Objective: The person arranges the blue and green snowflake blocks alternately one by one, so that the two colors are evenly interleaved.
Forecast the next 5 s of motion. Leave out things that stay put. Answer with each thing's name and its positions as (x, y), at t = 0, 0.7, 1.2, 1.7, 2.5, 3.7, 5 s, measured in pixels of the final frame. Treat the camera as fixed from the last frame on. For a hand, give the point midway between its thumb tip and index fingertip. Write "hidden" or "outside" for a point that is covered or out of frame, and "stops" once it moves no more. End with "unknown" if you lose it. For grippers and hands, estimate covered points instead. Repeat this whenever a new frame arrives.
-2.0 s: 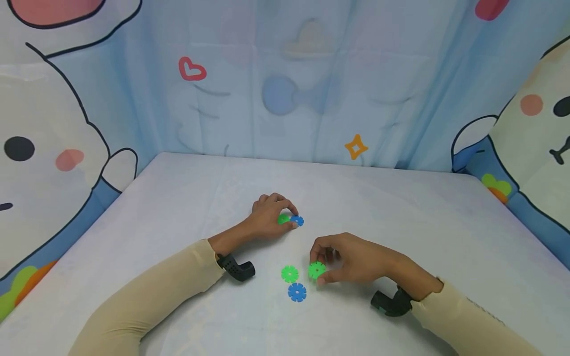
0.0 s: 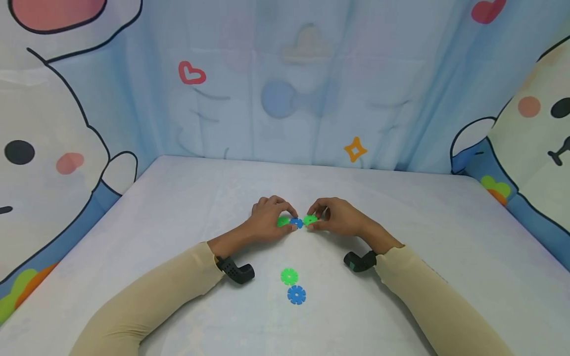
right hand: (324, 220) (324, 221) (323, 222) (324, 223) (325, 221) (327, 220) (312, 292)

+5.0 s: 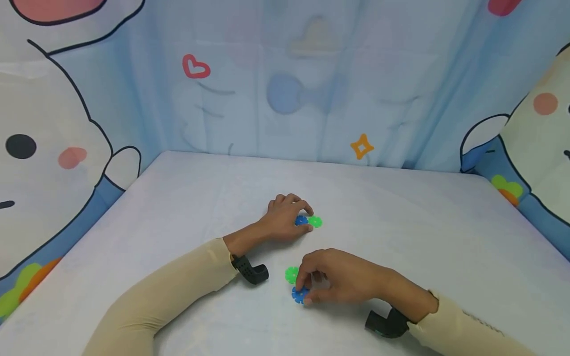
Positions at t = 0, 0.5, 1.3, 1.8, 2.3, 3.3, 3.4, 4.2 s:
blue snowflake block: (300, 294) (301, 294) (304, 297) (304, 298) (305, 301) (307, 302) (308, 304) (316, 277)
right hand: (317, 292) (316, 292) (317, 295) (317, 296) (317, 300) (319, 305) (319, 305) (326, 278)

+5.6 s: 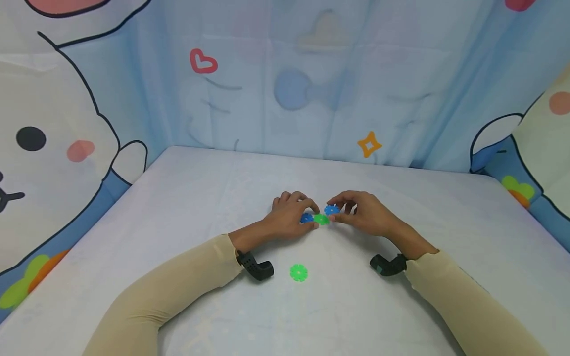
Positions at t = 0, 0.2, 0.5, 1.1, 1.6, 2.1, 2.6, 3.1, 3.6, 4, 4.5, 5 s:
blue snowflake block: (332, 210) (334, 211) (335, 215) (335, 218) stops
right hand: (343, 211) (344, 213) (347, 216) (347, 219) (347, 220) (347, 220) (347, 221) (349, 220) (351, 221) (350, 220) (349, 218) (325, 262)

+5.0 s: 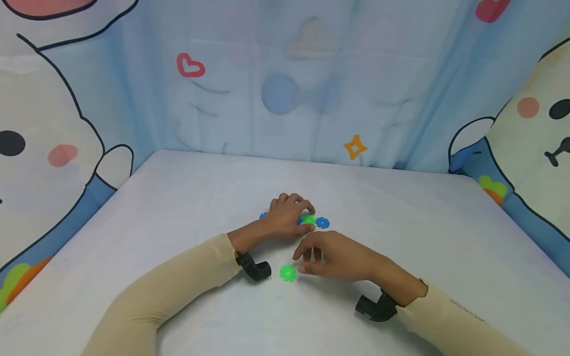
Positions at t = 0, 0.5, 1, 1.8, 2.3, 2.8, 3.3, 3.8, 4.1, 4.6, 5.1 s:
green snowflake block: (289, 273) (289, 274) (289, 274) (291, 279) (291, 281) (290, 285) (293, 281) (333, 210) (336, 214) (337, 219) (337, 222)
right hand: (314, 262) (306, 270) (304, 271) (306, 278) (307, 278) (305, 283) (305, 278) (345, 210) (350, 214) (350, 219) (349, 221)

